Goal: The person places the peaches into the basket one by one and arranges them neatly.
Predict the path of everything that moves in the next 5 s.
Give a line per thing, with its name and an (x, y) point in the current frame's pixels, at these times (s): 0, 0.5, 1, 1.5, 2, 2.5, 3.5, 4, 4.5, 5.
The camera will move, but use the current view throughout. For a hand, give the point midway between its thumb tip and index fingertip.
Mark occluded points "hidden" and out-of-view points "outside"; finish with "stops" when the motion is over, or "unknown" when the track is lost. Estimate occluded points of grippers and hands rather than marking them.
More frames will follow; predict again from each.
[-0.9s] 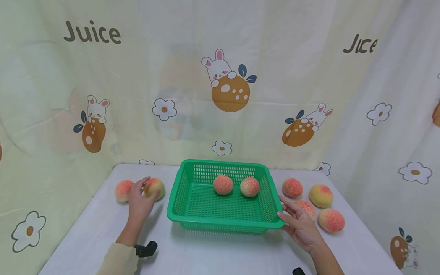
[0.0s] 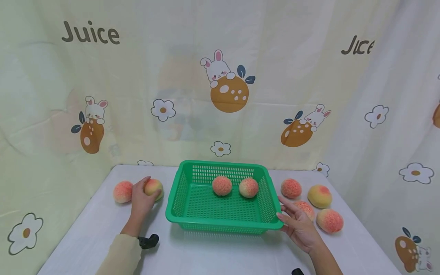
yellow peach with red blush: (153, 190) (154, 190) (154, 189) (154, 189) (154, 187) (155, 186) (158, 180) (162, 176) (169, 172) (175, 169)
left hand: (164, 182) (165, 182) (166, 182) (165, 181) (166, 180) (167, 179) (169, 172) (173, 168) (181, 164) (187, 163)

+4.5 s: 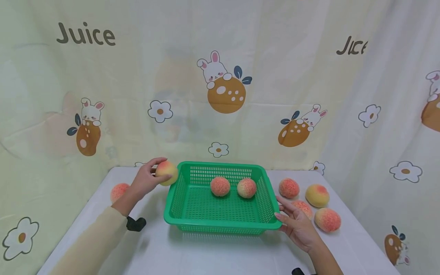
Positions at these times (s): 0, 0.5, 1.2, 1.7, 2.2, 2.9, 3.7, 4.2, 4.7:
yellow peach with red blush: (166, 173) (173, 170) (182, 168) (189, 169) (194, 173) (195, 177) (195, 180) (195, 182) (195, 187)
left hand: (179, 166) (185, 164) (195, 162) (201, 165) (206, 169) (208, 174) (208, 178) stops

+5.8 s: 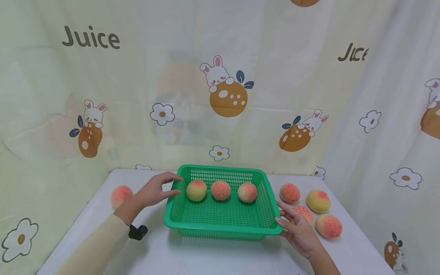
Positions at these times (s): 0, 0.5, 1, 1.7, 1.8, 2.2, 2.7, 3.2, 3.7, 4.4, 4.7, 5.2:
left hand: (190, 185) (184, 189) (170, 192) (137, 191) (134, 190) (131, 191) (134, 190) (134, 189) (133, 190) (133, 191) (135, 192) (139, 196)

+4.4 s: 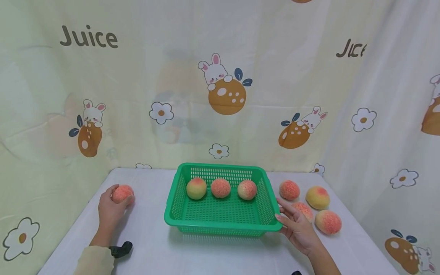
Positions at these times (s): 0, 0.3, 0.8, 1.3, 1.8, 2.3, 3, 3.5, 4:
pink speckled peach: (123, 196) (125, 197) (127, 201) (130, 203) (134, 204) (136, 203) (141, 201) (151, 200) (164, 200)
left hand: (134, 189) (135, 191) (139, 194) (143, 197) (147, 197) (149, 195) (155, 193) (165, 192) (177, 192)

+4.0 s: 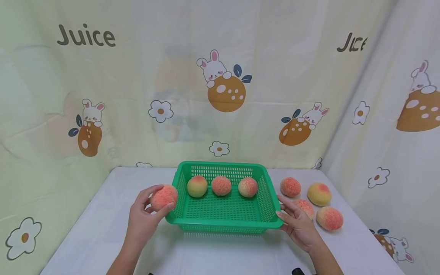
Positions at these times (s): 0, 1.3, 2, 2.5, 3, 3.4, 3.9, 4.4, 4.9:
pink speckled peach: (164, 199) (200, 191) (218, 190) (231, 188) (241, 192) (247, 193) (249, 197) (251, 200) (252, 204)
left hand: (178, 191) (212, 185) (230, 183) (242, 181) (251, 184) (256, 186) (258, 189) (260, 193) (258, 196)

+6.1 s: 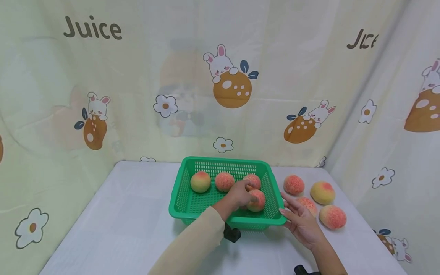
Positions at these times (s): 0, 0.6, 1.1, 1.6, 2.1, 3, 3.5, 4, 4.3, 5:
left hand: (262, 190) (261, 194) (261, 190) (256, 186) (241, 185) (190, 189) (180, 192) (177, 191) (178, 191) (181, 192)
right hand: (286, 198) (286, 198) (286, 198) (286, 198) (286, 199) (286, 198) (287, 199) (299, 200) (309, 198) (335, 198)

